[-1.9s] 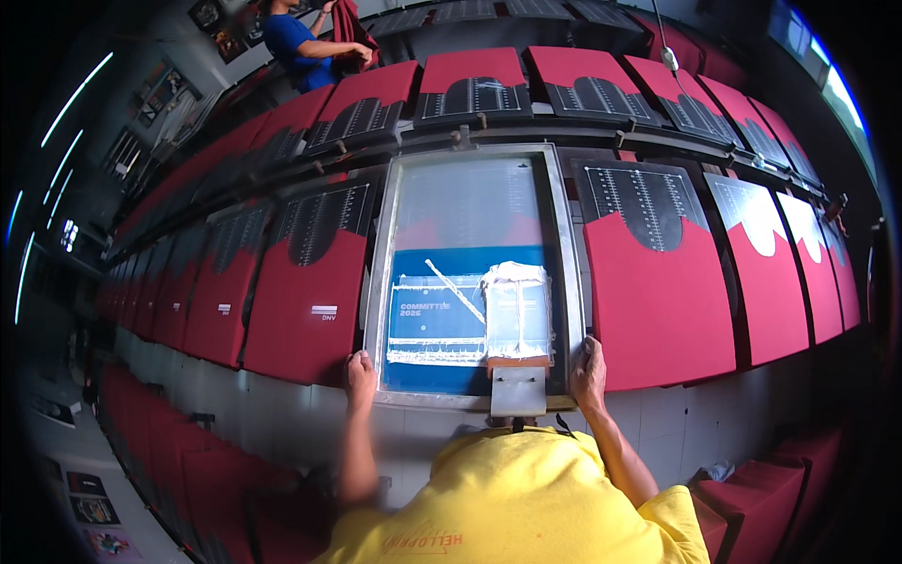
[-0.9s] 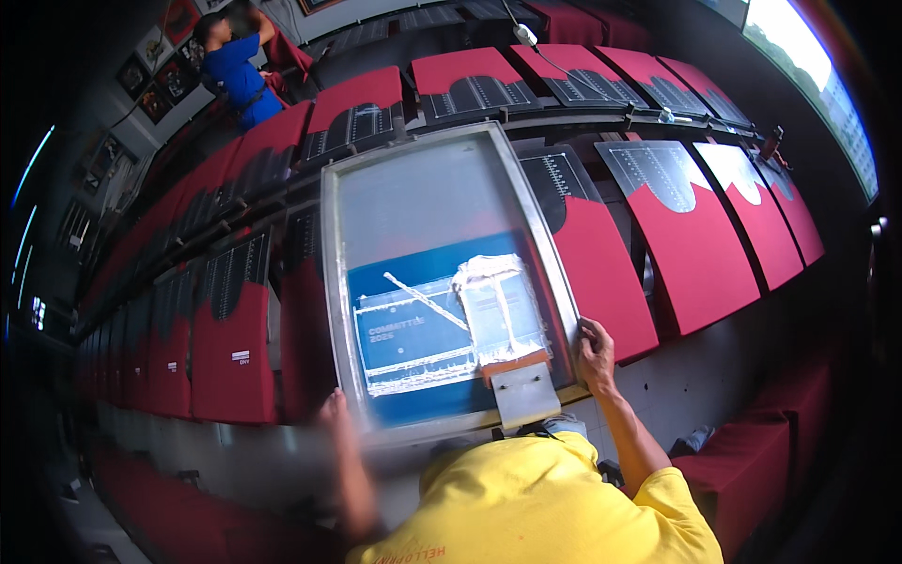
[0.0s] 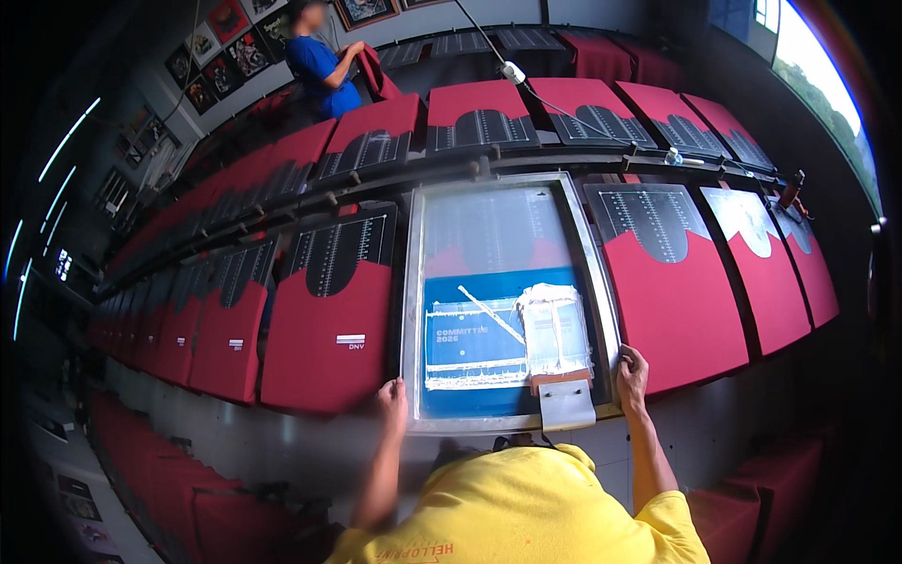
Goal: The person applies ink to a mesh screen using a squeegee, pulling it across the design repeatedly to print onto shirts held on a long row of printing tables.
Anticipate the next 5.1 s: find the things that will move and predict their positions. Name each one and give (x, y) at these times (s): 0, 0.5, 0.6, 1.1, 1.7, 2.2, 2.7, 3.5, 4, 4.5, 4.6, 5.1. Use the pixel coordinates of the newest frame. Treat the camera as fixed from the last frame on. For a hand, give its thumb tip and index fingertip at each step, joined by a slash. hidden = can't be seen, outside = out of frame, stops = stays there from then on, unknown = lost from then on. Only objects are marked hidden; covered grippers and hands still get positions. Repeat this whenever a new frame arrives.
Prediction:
squeegee with metal handle and orange blade: (565, 399) (563, 401) (562, 401) (565, 399) (570, 384) (556, 297) (558, 351) (556, 324) (564, 375) (558, 330) (560, 361) (552, 296)
left hand: (398, 377)/(402, 390) (398, 382)/(398, 387) (399, 381)/(397, 389) (406, 380)/(402, 376) (545, 434)/(553, 449) (540, 428)/(544, 449) (539, 430)/(540, 447) (543, 335)/(547, 321) (551, 394)/(558, 373) (543, 342)/(550, 325) (546, 377)/(553, 357) (540, 297)/(543, 292)
right hand: (624, 360)/(621, 346) (621, 359)/(619, 345) (620, 359)/(618, 346) (614, 368)/(619, 346) (592, 399)/(585, 378) (578, 308)/(575, 293) (579, 364)/(576, 343) (572, 336)/(568, 320) (583, 382)/(576, 369) (575, 341)/(573, 327) (578, 368)/(574, 355) (571, 305)/(567, 297)

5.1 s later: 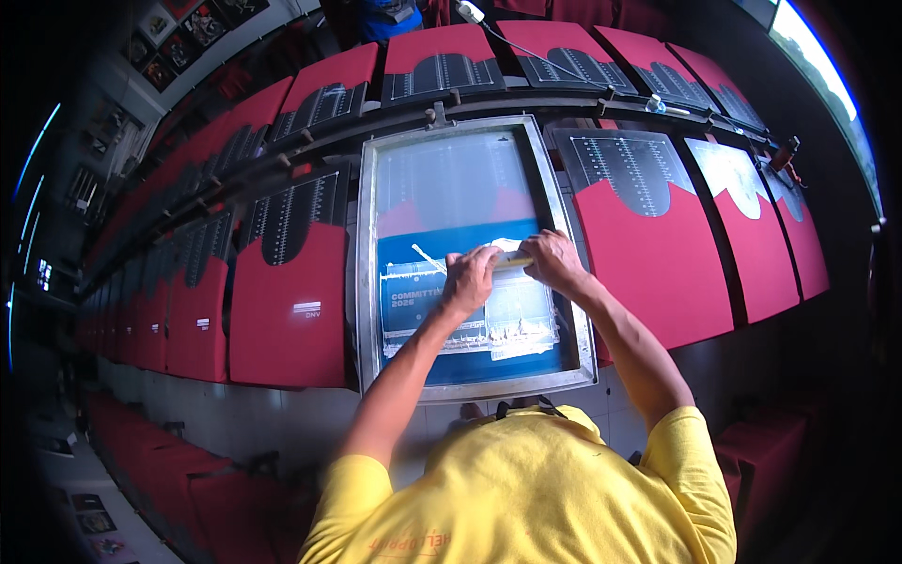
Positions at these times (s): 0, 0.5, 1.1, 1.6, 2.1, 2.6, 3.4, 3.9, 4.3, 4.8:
aluminium screen printing frame with blue mesh: (465, 250) (465, 250) (465, 250) (461, 247) (464, 246) (564, 240) (637, 235) (632, 230) (620, 233) (614, 235)
squeegee with metal handle and orange blade: (509, 257) (520, 330) (523, 366) (518, 366) (521, 363) (632, 362) (692, 335) (690, 330) (679, 333) (682, 329)
left hand: (495, 260)/(498, 253) (499, 350)/(509, 330) (483, 388)/(482, 367) (351, 346)/(352, 354) (343, 340)/(353, 355) (450, 356)/(458, 377) (559, 327)/(560, 343) (555, 325)/(557, 342) (544, 328)/(539, 333) (545, 325)/(539, 336)
right hand: (531, 266)/(527, 257) (539, 339)/(535, 323) (549, 379)/(551, 347) (584, 318)/(584, 307) (583, 319)/(583, 305) (675, 313)/(673, 296) (720, 298)/(717, 286) (718, 293)/(715, 281) stops

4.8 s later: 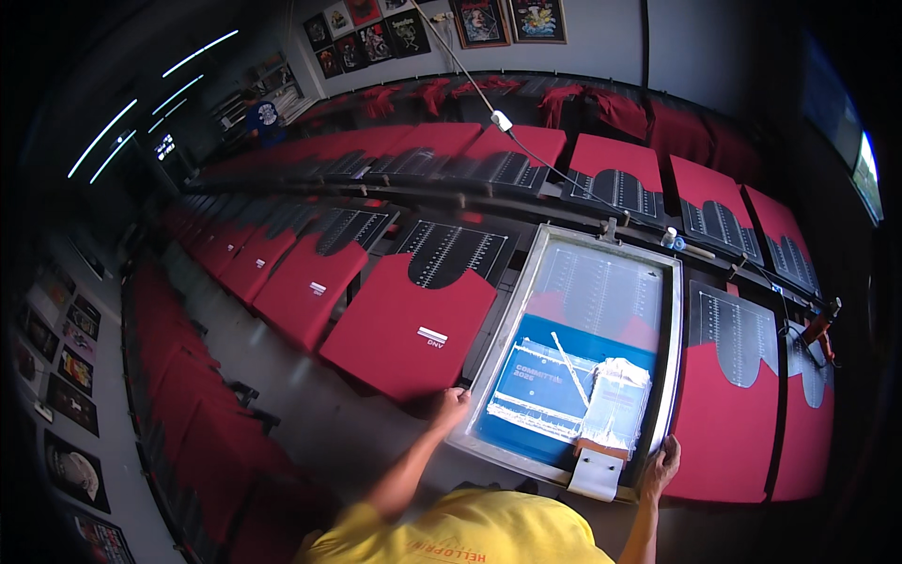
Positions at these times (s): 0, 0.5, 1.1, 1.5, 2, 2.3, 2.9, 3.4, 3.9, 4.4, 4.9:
aluminium screen printing frame with blue mesh: (581, 352) (561, 358) stops
squeegee with metal handle and orange blade: (598, 470) (585, 470) (574, 457) (599, 424) (599, 377) (587, 429) (580, 452) (583, 451) (588, 423) (582, 448) (599, 389)
left hand: (468, 391)/(463, 399) (481, 432)/(485, 429) (523, 486)/(517, 498) (543, 490)/(545, 503) (541, 487)/(533, 505) (543, 486)/(533, 502) (541, 484)/(537, 486) (566, 465)/(577, 450) (571, 436)/(585, 422) (566, 458)/(581, 443) (586, 395)/(596, 383)
right hand: (664, 451)/(669, 437) (585, 491)/(602, 461) (586, 475)/(590, 457) (608, 441)/(613, 425) (612, 390)/(615, 377) (598, 445)/(604, 429) (593, 469)/(595, 450) (595, 466)/(594, 453) (597, 438)/(599, 425) (593, 459)/(596, 447) (607, 406)/(612, 396)

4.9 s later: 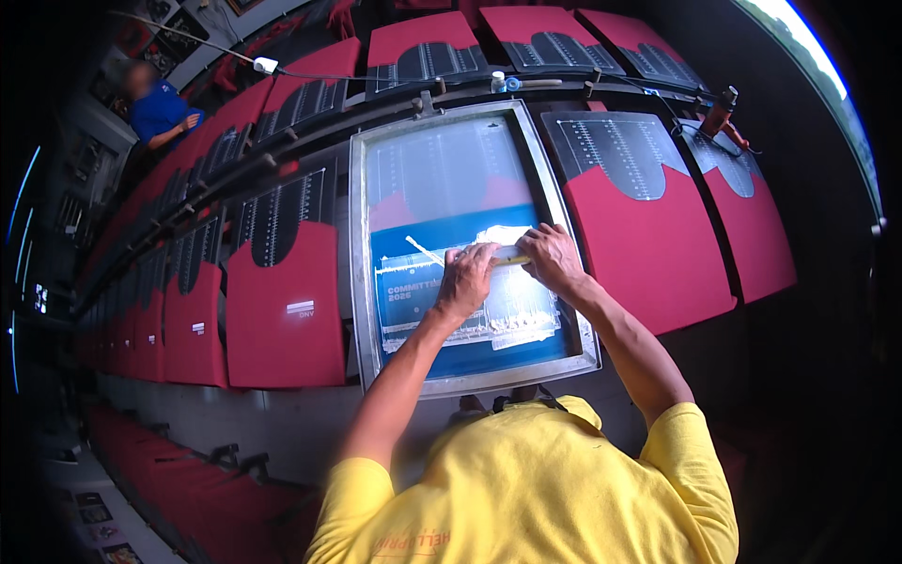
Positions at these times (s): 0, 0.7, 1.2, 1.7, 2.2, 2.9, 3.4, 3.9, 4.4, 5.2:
aluminium screen printing frame with blue mesh: (458, 241) (458, 241) (458, 241) (458, 241) (450, 237) (453, 235) (462, 236) (469, 234) (496, 230) (503, 228)
squeegee with metal handle and orange blade: (506, 254) (506, 246) (525, 340) (527, 354) (525, 356) (536, 350) (539, 350) (541, 347) (591, 343) (589, 333)
left hand: (492, 268)/(498, 250) (492, 256)/(494, 243) (513, 365)/(517, 345) (514, 390)/(516, 368) (362, 352)/(350, 342) (365, 338)/(367, 340) (372, 338)/(377, 348) (378, 334)/(382, 347) (409, 344)/(416, 353) (419, 328)/(422, 329)
right hand: (527, 268)/(527, 255) (526, 257)/(523, 244) (543, 349)/(538, 334) (540, 379)/(541, 349) (586, 318)/(590, 298) (593, 301)/(589, 293) (594, 302)/(592, 293) (581, 297)/(587, 294) (635, 289)/(630, 281) (629, 286)/(625, 276)

